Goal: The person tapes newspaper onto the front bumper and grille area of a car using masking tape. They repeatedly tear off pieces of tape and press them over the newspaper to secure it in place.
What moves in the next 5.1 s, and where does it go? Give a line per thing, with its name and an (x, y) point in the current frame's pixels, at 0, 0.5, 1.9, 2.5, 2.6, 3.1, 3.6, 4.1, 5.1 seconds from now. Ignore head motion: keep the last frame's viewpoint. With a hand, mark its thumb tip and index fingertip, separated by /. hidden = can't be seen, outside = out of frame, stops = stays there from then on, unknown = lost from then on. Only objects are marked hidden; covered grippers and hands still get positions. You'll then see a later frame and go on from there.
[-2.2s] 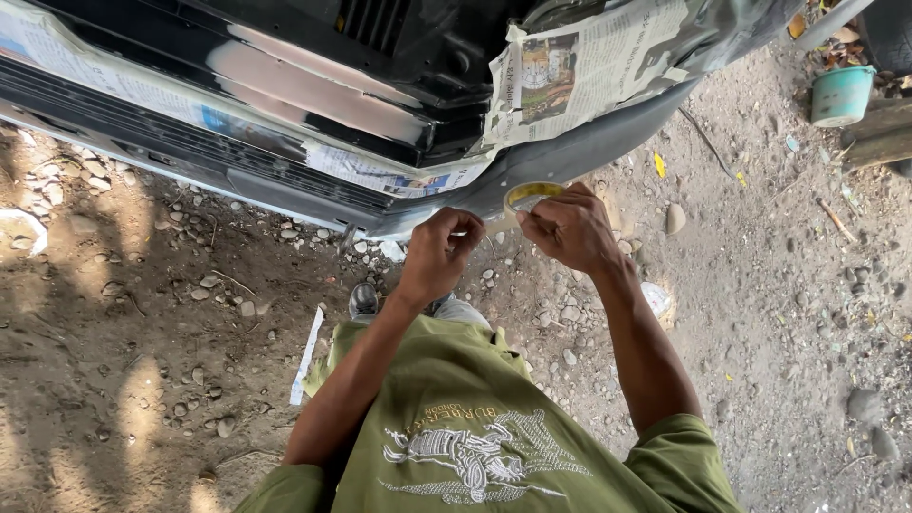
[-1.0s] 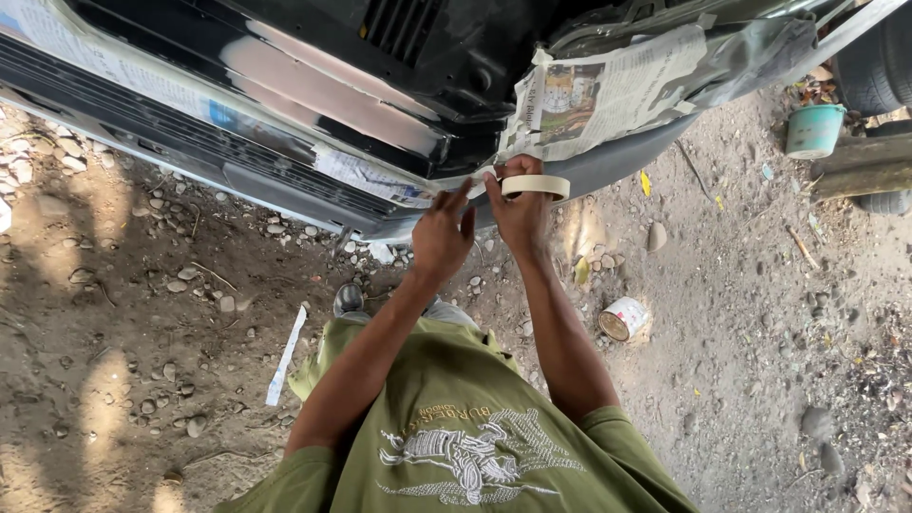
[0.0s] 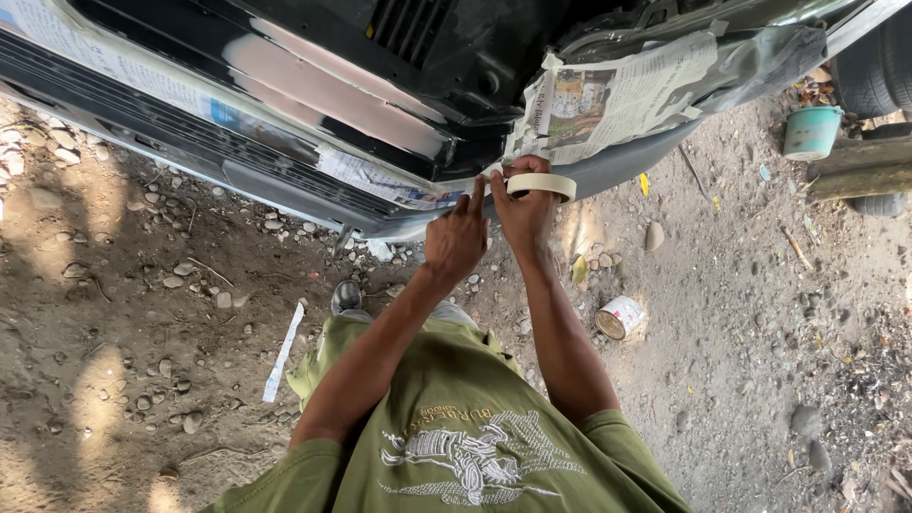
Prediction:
roll of masking tape: (542, 185) (542, 186) (548, 186) (557, 171) (552, 171) (546, 171) (540, 179) (537, 183) (513, 272)
left hand: (486, 219)/(476, 174) (488, 217)/(483, 169) (493, 221)/(491, 165) (492, 215)/(481, 156) (498, 213)/(479, 155) (484, 231)/(464, 175) (481, 238)/(450, 193) (494, 237)/(437, 200) (497, 288)/(493, 276)
right hand: (493, 172)/(515, 164) (493, 173)/(518, 167) (502, 167)/(518, 167) (499, 157)/(521, 161) (497, 156)/(520, 164) (489, 165)/(506, 171) (479, 178)/(498, 184) (483, 192)/(505, 190) (482, 299)/(495, 293)

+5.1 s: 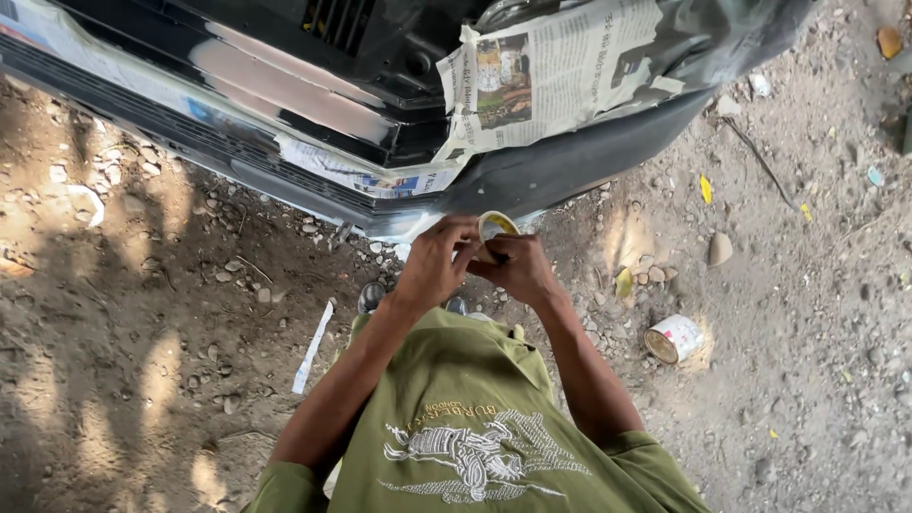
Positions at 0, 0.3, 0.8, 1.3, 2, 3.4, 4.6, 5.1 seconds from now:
roll of masking tape: (497, 234) (490, 225) (493, 219) (578, 193) (505, 166) (510, 172) (492, 226) (487, 235)
piece of masking tape: hidden hidden hidden (446, 199) (445, 169) (448, 168) hidden hidden
left hand: (478, 248)/(472, 236) (465, 240)/(459, 235) (461, 234)/(454, 234) (432, 203)/(434, 193) (435, 169)/(430, 168) (442, 160)/(424, 169) (468, 239)/(463, 227) (462, 254)/(461, 242)
right hand: (469, 263)/(484, 257) (469, 263)/(480, 250) (487, 232)/(492, 240) (585, 181)/(563, 169) (453, 163)/(467, 161) (462, 163)/(478, 157) (461, 261)/(470, 248) (459, 270)/(467, 258)

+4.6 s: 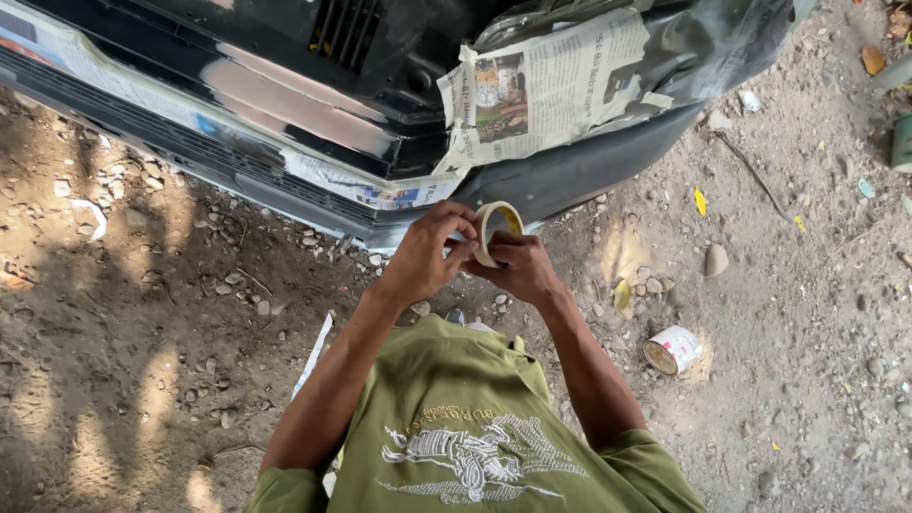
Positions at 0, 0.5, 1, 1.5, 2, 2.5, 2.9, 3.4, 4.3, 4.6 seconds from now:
roll of masking tape: (497, 232) (493, 241) (483, 230) (483, 244) (498, 221) (511, 177) (511, 174) stops
piece of masking tape: hidden hidden hidden hidden (468, 237) (452, 173) (452, 177) (454, 174) (452, 177) hidden
left hand: (474, 245)/(469, 234) (469, 260)/(468, 249) (462, 243)/(456, 223) (459, 235)/(453, 230) (455, 239)/(455, 231) (441, 181)/(439, 182) (439, 177)/(435, 175) (446, 176)/(437, 178) (438, 177)/(435, 175) (454, 176)/(432, 182)
right hand: (468, 268)/(476, 255) (466, 277)/(473, 265) (462, 269)/(478, 261) (483, 262)/(476, 242) (489, 232)/(495, 238) (463, 190)/(483, 163) (467, 174)/(482, 170) (465, 170)/(480, 167) (472, 169)/(486, 161) (464, 174)/(483, 165)

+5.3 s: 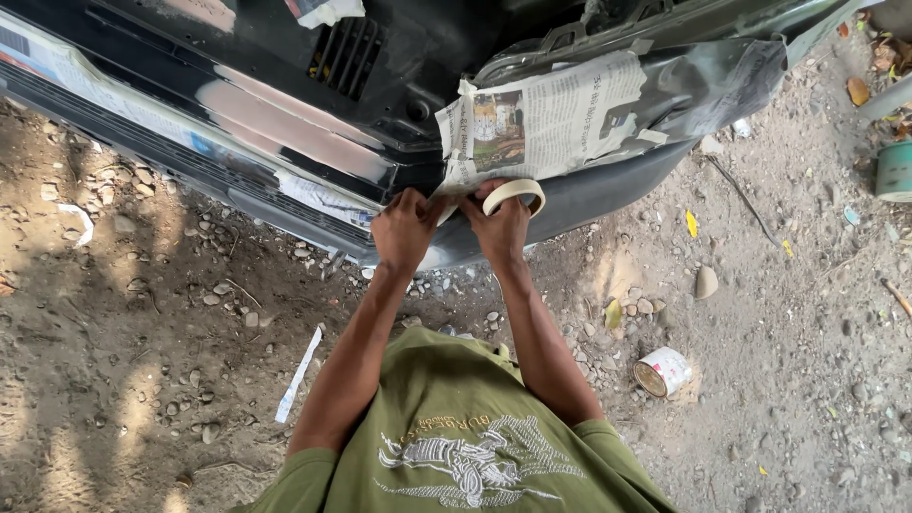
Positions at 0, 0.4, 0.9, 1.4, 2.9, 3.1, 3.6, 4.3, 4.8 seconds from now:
roll of masking tape: (513, 195) (541, 221) (541, 249) (514, 288) (446, 248) (452, 246) (501, 246) (520, 167) (501, 112)
left hand: (445, 198)/(420, 210) (453, 203)/(426, 215) (449, 213)/(423, 225) (500, 295)/(493, 275) (423, 245)/(426, 233) (426, 243)/(432, 231) (431, 196)/(424, 179) (429, 131)/(426, 116) (436, 175)/(431, 156)
right hand: (461, 199)/(483, 195) (495, 219)/(507, 209) (508, 259)/(516, 258) (511, 325)/(505, 305) (418, 271)/(431, 268) (426, 273)/(436, 267) (462, 258)/(457, 257) (464, 126)/(470, 120) (459, 138)/(444, 125)

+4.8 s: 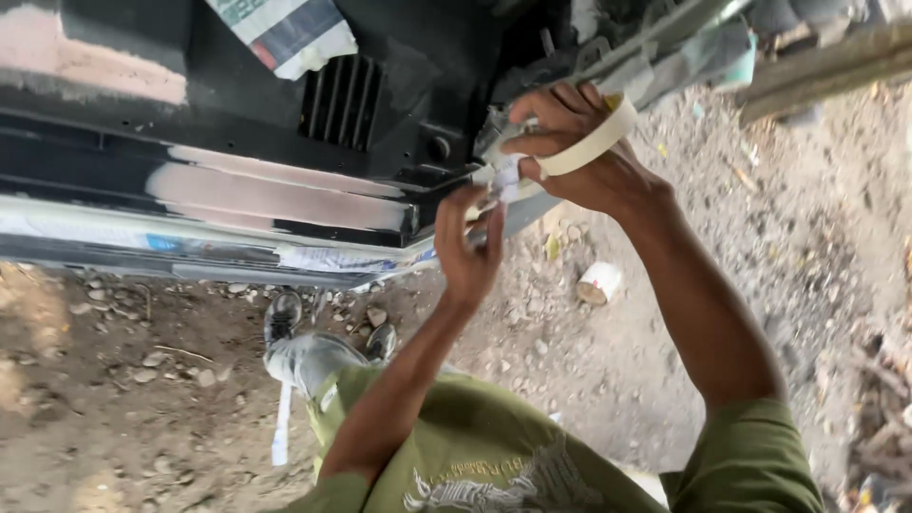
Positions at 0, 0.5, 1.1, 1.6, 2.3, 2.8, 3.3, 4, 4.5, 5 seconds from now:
roll of masking tape: (587, 140) (559, 96) (590, 102) (577, 97) (544, 195) (548, 199) (548, 201) (546, 189) (542, 194) (543, 197)
left hand: (498, 208)/(495, 189) (530, 235)/(502, 198) (508, 204)/(490, 169) (517, 206)/(486, 164) (455, 149)/(457, 151) (461, 149)/(463, 129) (481, 122)/(480, 126) (478, 143)/(476, 126) (470, 134)/(474, 126) (486, 129)/(485, 110)
right hand: (526, 165)/(512, 155) (504, 120)/(508, 120) (517, 135)/(511, 137) (510, 145)/(508, 114) (478, 206)/(488, 165) (476, 206)/(481, 161) (479, 200)/(487, 158) (478, 200)/(488, 161) (478, 199)/(487, 167) (489, 182)/(499, 165)

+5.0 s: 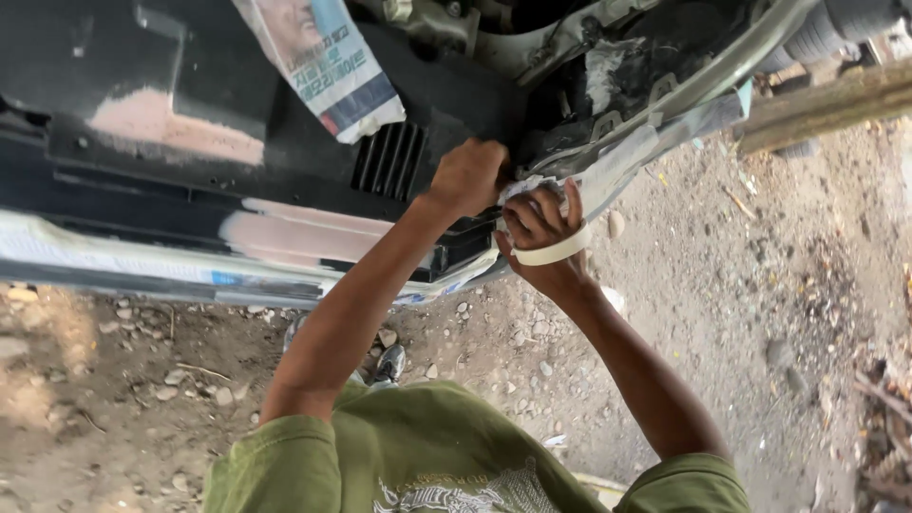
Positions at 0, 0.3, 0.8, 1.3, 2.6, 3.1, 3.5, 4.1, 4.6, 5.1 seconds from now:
roll of masking tape: (550, 247) (598, 286) (514, 315) (518, 319) (551, 232) stops
left hand: (498, 179)/(498, 162) (502, 187)/(504, 184) (486, 203)/(500, 166) (504, 344)/(515, 325) (495, 189)/(497, 183) (496, 179)/(503, 164) (492, 200)/(497, 192) (500, 190)/(504, 176) (496, 194)/(506, 175) (494, 215)/(500, 155)
right hand: (500, 230)/(511, 215) (541, 247)/(546, 242) (499, 328)/(501, 310) (481, 351)/(491, 329) (510, 211)/(531, 213) (510, 215)/(535, 211) (511, 216)/(537, 210) (510, 217)/(537, 208) (510, 218)/(538, 206) (516, 223)/(535, 209)

